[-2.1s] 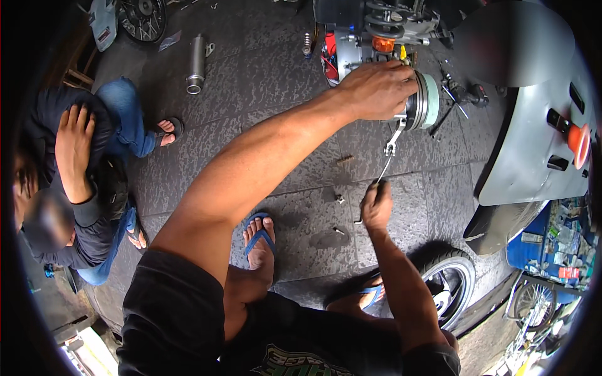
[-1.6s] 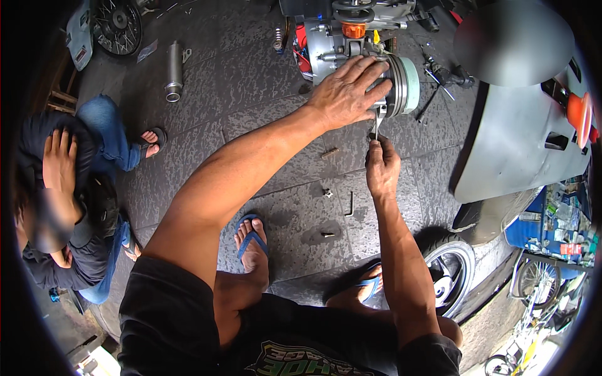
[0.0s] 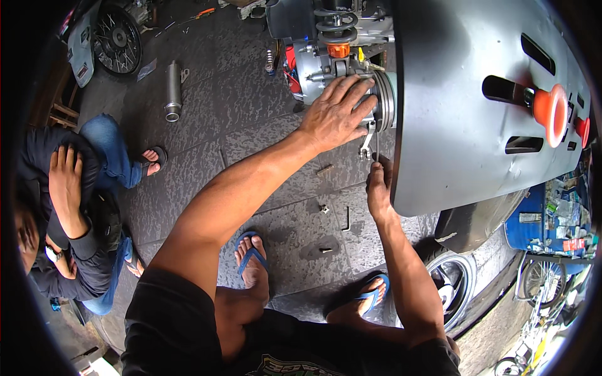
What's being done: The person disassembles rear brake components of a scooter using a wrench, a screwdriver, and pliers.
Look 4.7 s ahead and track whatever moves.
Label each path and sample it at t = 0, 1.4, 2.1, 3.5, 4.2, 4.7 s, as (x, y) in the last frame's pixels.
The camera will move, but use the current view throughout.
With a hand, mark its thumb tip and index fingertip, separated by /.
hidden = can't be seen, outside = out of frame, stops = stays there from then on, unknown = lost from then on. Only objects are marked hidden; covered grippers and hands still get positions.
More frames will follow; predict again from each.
yellow-handled screwdriver: (377, 157) (373, 182) (381, 234) (381, 234) (378, 234) (363, 210)
pale green brake shoes: (392, 99) (392, 99) (400, 104) hidden (390, 182) (390, 182)
left hand: (363, 128)/(373, 96) (367, 146)/(358, 146) (392, 99)/(400, 84) (312, 155)/(310, 147) (261, 173)/(254, 162) (360, 142)/(362, 147)
right hand: (374, 161)/(369, 156) (371, 190)/(372, 187) (392, 86)/(374, 77) (384, 182)/(386, 181) (384, 241)/(390, 221) (376, 202)/(376, 197)

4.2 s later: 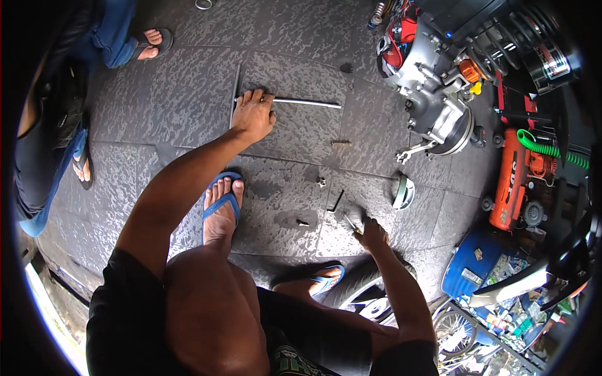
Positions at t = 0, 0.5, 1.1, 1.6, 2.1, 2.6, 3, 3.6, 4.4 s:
yellow-handled screwdriver: (354, 226) (377, 210) (401, 195) (396, 180) (399, 179) (399, 178) (397, 176) stops
left hand: (272, 110)/(271, 94) (400, 142)/(396, 145) (430, 146)/(423, 165) (427, 153)/(427, 168) stops
right hand: (353, 232)/(366, 216) (382, 203)/(382, 198) (419, 186)/(403, 187) (423, 162)/(411, 158) (425, 160)/(411, 157) (425, 158)/(412, 156) stops

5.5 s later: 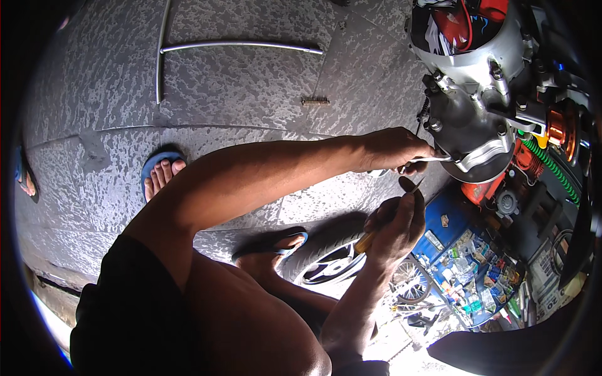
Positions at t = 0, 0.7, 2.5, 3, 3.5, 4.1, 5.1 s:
yellow-handled screwdriver: (388, 219) (336, 206) hidden (315, 125) (207, 63) hidden hidden
silver brake arm lever: (426, 161) (420, 146) stops
left hand: (436, 153)/(419, 173) (367, 118)/(354, 134) (300, 120)/(296, 113) (320, 103)/(314, 106) (230, 28)/(216, 46) unknown
right hand: (415, 191)/(402, 176) (374, 179)/(357, 172) (357, 121)/(359, 120) (316, 141)/(323, 143) (282, 65)/(285, 62) unknown

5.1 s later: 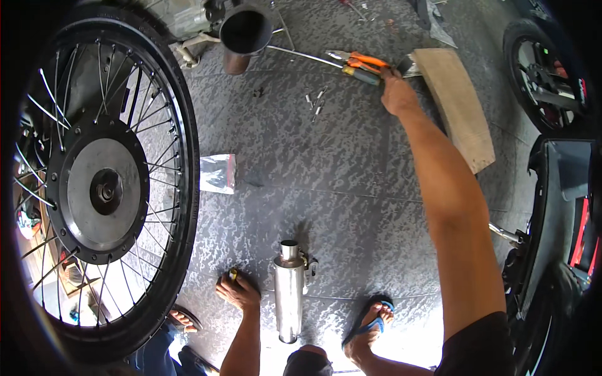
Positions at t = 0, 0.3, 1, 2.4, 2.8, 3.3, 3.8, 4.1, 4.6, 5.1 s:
yellow-handled screwdriver: (233, 274) (233, 273) (268, 305) outside outside outside outside outside outside outside
orange-handled pliers: (360, 61) (373, 69) (415, 341) hidden hidden outside outside outside outside outside
left hand: (238, 272)/(225, 272) (239, 271)/(226, 272) (272, 306)/(261, 299) outside outside outside outside outside outside outside
right hand: (388, 86)/(388, 67) (384, 80)/(391, 81) outside/(443, 369) outside/(345, 373) outside outside outside outside outside outside

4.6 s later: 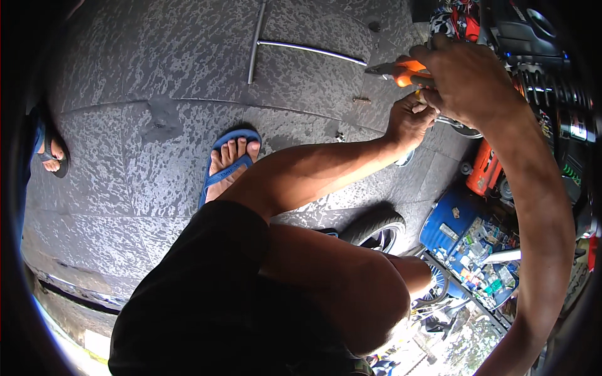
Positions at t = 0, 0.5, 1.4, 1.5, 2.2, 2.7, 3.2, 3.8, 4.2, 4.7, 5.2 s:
yellow-handled screwdriver: (420, 97) (428, 96) (425, 105) (427, 98) (426, 99) (432, 99) (444, 105) (423, 95) (352, 99) (315, 82) (316, 73)
orange-handled pliers: (403, 71) (430, 78) (438, 89) (430, 72) (433, 82) (441, 76) (449, 40) (376, 176) (274, 177) stops
silver brake arm lever: (458, 125) (458, 125) (458, 125) (458, 125) (458, 125) (458, 125) (458, 125) (435, 114) (351, 121) (344, 110) (344, 110)
left hand: (440, 104)/(439, 101) (441, 102)/(442, 99) (436, 106)/(439, 103) (439, 106)/(442, 106) (435, 105)/(438, 100) (439, 106)/(441, 102) (445, 111)/(447, 107) (406, 94)/(406, 92) (331, 88)/(326, 88) (304, 65)/(297, 68) (308, 85)/(295, 79)
right hand: (438, 91)/(428, 58) (447, 79)/(441, 51) (454, 114)/(448, 86) (451, 100)/(443, 69) (444, 106)/(438, 76) (456, 107)/(446, 72) (458, 72)/(454, 43) (348, 182)/(354, 179) (307, 175)/(320, 164) (430, 155)/(427, 152) (385, 138)/(384, 135)

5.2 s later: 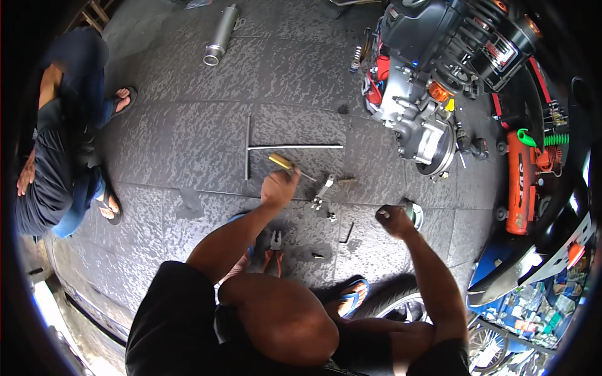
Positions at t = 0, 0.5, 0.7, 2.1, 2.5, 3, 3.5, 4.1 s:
silver brake arm lever: (323, 191) (336, 189) (383, 206) (403, 195) (411, 177) stops
small metal brake cam: (384, 214) (443, 180) (441, 179) (447, 176) (445, 175) (440, 176) (440, 176) hidden
left hand: (299, 179)/(289, 175) (339, 189)/(336, 180) (372, 207)/(377, 195) (404, 197)/(401, 186) (410, 182)/(407, 171) (408, 183)/(406, 175) (413, 178)/(411, 168) (418, 178)/(416, 170)
right hand: (379, 212)/(381, 211) (452, 176)/(441, 177) (451, 175)/(440, 177) (460, 174)/(450, 173) (451, 172)/(443, 173) (444, 169)/(436, 176) stops

